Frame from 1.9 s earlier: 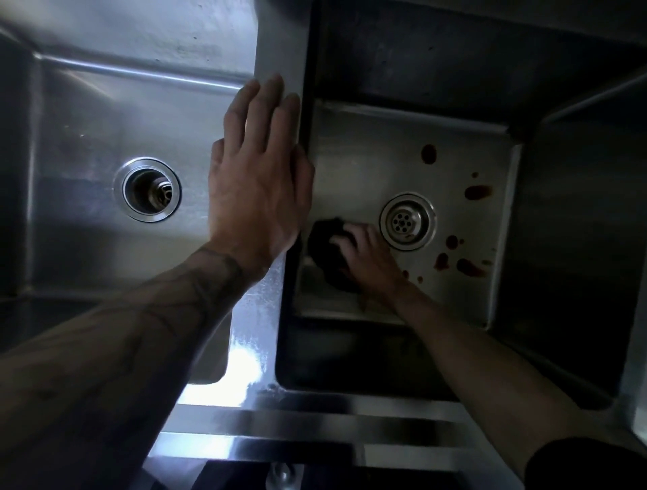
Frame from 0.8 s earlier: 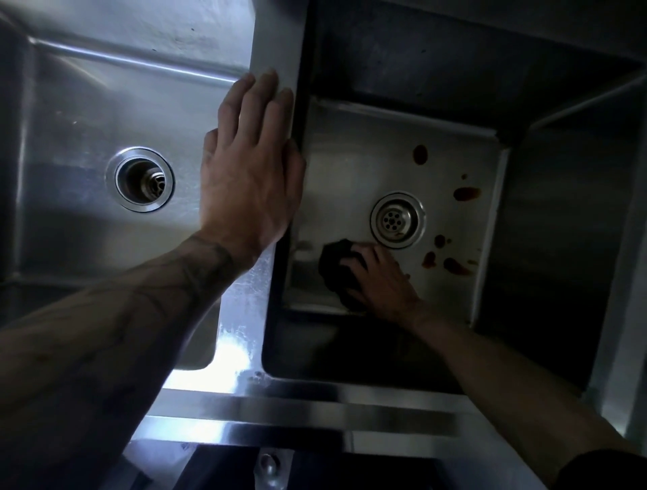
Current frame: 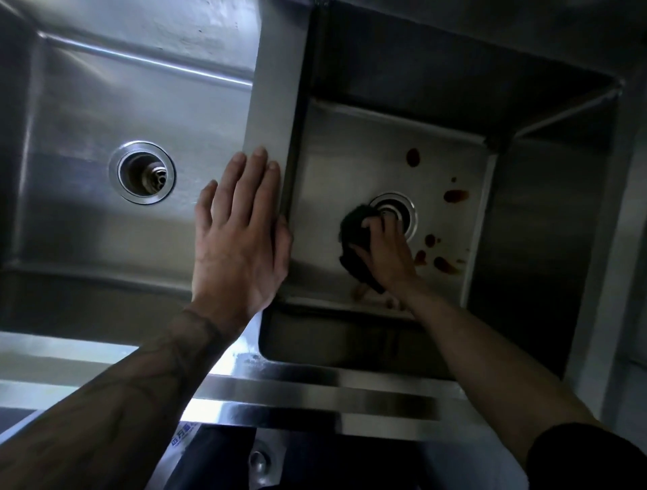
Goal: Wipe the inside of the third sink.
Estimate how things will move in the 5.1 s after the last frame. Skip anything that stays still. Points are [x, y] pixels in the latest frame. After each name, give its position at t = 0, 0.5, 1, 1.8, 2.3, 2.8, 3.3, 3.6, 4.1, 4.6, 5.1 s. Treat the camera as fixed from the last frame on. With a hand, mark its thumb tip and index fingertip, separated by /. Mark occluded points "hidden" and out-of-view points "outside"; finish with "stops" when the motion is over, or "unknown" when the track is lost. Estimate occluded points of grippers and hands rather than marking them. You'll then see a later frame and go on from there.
dark green cleaning cloth: [358, 242] [341, 243] [344, 273] [366, 275] [379, 283] [404, 261] [411, 245] [414, 261] [429, 251] [433, 265] [439, 293]
right hand: [355, 246]/[366, 227] [339, 253]/[350, 233] [350, 293]/[352, 265] [372, 298]/[374, 271] [400, 308]/[390, 281] [412, 271]/[413, 247] [411, 258]/[422, 237] [420, 271]/[422, 247] [424, 254]/[445, 241] [429, 276]/[446, 261] [437, 305]/[456, 281]

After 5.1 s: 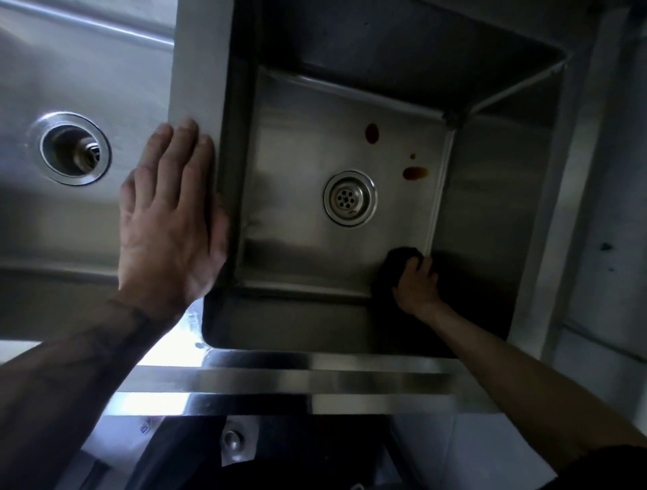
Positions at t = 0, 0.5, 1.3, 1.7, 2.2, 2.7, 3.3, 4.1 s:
dark green cleaning cloth: [399, 271] [395, 266] [387, 231] [395, 196] [410, 163] [408, 141] [394, 153] [372, 142]
left hand: [211, 193]/[191, 137] [213, 194]/[194, 139] [216, 180]/[198, 136] [221, 168]/[201, 122] [218, 171]/[200, 121] stops
right hand: [396, 282]/[415, 258] [397, 275]/[413, 257] [379, 239]/[402, 225] [389, 211]/[407, 190] [407, 176]/[423, 153] [400, 152]/[420, 134] [398, 169]/[403, 143] [375, 162]/[378, 134]

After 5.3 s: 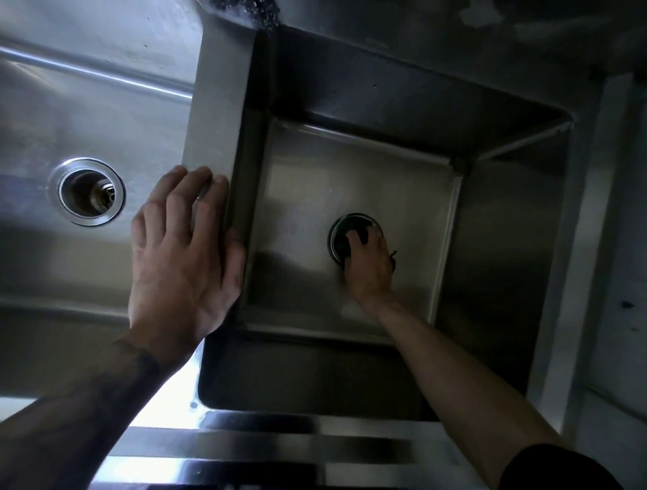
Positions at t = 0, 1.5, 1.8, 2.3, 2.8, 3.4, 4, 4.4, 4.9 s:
dark green cleaning cloth: [356, 237] [369, 186] [335, 185] [287, 147] [268, 122] [259, 137] [259, 174] [255, 192] [250, 212]
left hand: [227, 227]/[208, 179] [226, 225]/[209, 178] [225, 223]/[209, 180] [224, 224]/[210, 180] [207, 206]/[204, 170] [198, 203]/[202, 161] stops
right hand: [353, 257]/[351, 232] [351, 189]/[388, 177] [332, 190]/[355, 163] [274, 147]/[297, 131] [269, 92]/[275, 86] [263, 88]/[260, 95] [256, 152]/[260, 148] [254, 168]/[256, 163] [247, 187]/[247, 180]

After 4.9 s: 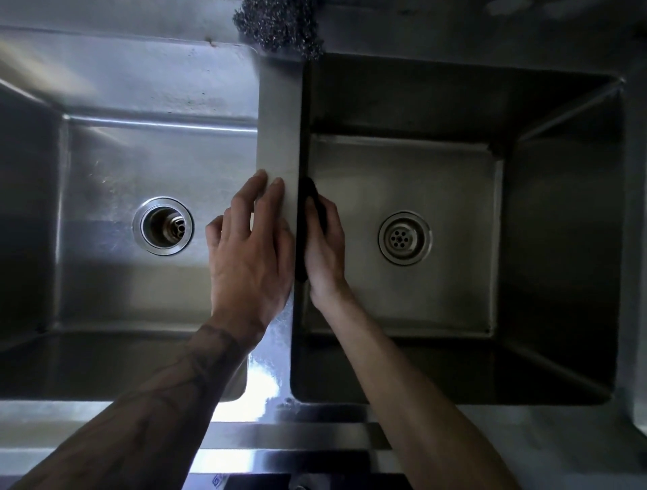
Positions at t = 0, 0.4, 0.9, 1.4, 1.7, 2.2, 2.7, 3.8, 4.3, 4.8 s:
dark green cleaning cloth: [309, 222] [308, 237] [307, 263] [305, 302] [305, 324] [311, 202] [310, 152] [318, 346] [343, 367] [340, 359]
left hand: [274, 220]/[272, 183] [274, 219]/[272, 182] [275, 219]/[272, 181] [274, 218]/[273, 182] [274, 219]/[273, 183] [275, 220]/[273, 184] [275, 218]/[273, 184] [283, 352]/[258, 311] stops
right hand: [306, 200]/[302, 195] [308, 224]/[305, 216] [303, 246]/[301, 239] [301, 274]/[302, 267] [302, 289]/[297, 285] [306, 181]/[299, 192] [312, 114]/[306, 114] [312, 348]/[304, 335] [323, 364]/[321, 357] [344, 355]/[339, 349]

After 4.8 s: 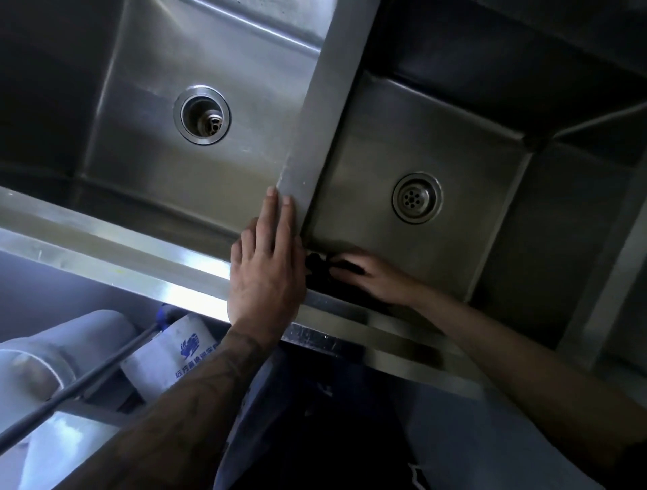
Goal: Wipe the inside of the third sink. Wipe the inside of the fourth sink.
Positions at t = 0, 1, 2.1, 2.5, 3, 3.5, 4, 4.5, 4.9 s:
dark green cleaning cloth: [332, 273] [383, 293] [436, 303] [451, 307] [318, 261] [403, 295] [367, 280] [415, 241] [459, 264]
left hand: [293, 241]/[279, 200] [293, 239]/[281, 198] [294, 240]/[282, 199] [292, 238]/[281, 199] [291, 239]/[280, 198] [291, 238]/[280, 199] [295, 239]/[281, 200] [422, 256]/[415, 237] [466, 273]/[446, 259]
right hand: [337, 269]/[333, 266] [382, 288]/[377, 286] [429, 300]/[429, 300] [439, 303]/[444, 304] [313, 254]/[318, 251] [396, 290]/[395, 292] [359, 284]/[358, 274] [430, 230]/[415, 229] [547, 266]/[533, 258]

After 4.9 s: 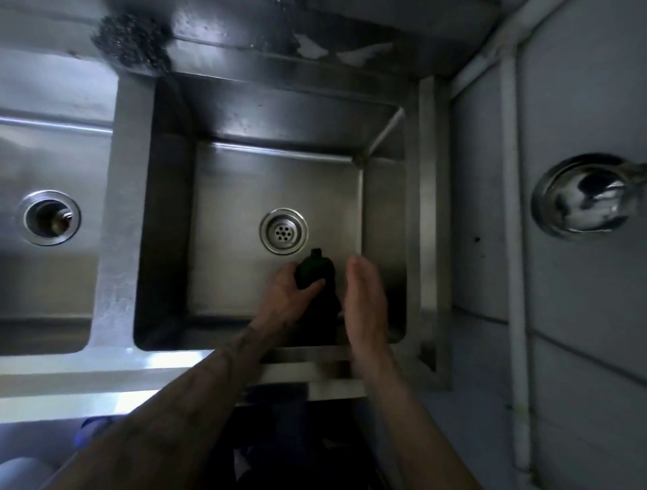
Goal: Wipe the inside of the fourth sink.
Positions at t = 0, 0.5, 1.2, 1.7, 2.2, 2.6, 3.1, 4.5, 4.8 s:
dark green cleaning cloth: [315, 278] [349, 280] [377, 271] [383, 235] [371, 222] [370, 209] [378, 185] [361, 188] [357, 270]
left hand: [321, 284]/[307, 277] [367, 274]/[335, 278] [388, 267]/[374, 266] [392, 238]/[382, 241] [384, 220]/[368, 217] [381, 207]/[369, 209] [392, 176]/[376, 180] [372, 195]/[351, 185] [370, 283]/[351, 274]
right hand: [354, 259]/[348, 256] [433, 254]/[451, 244] stops

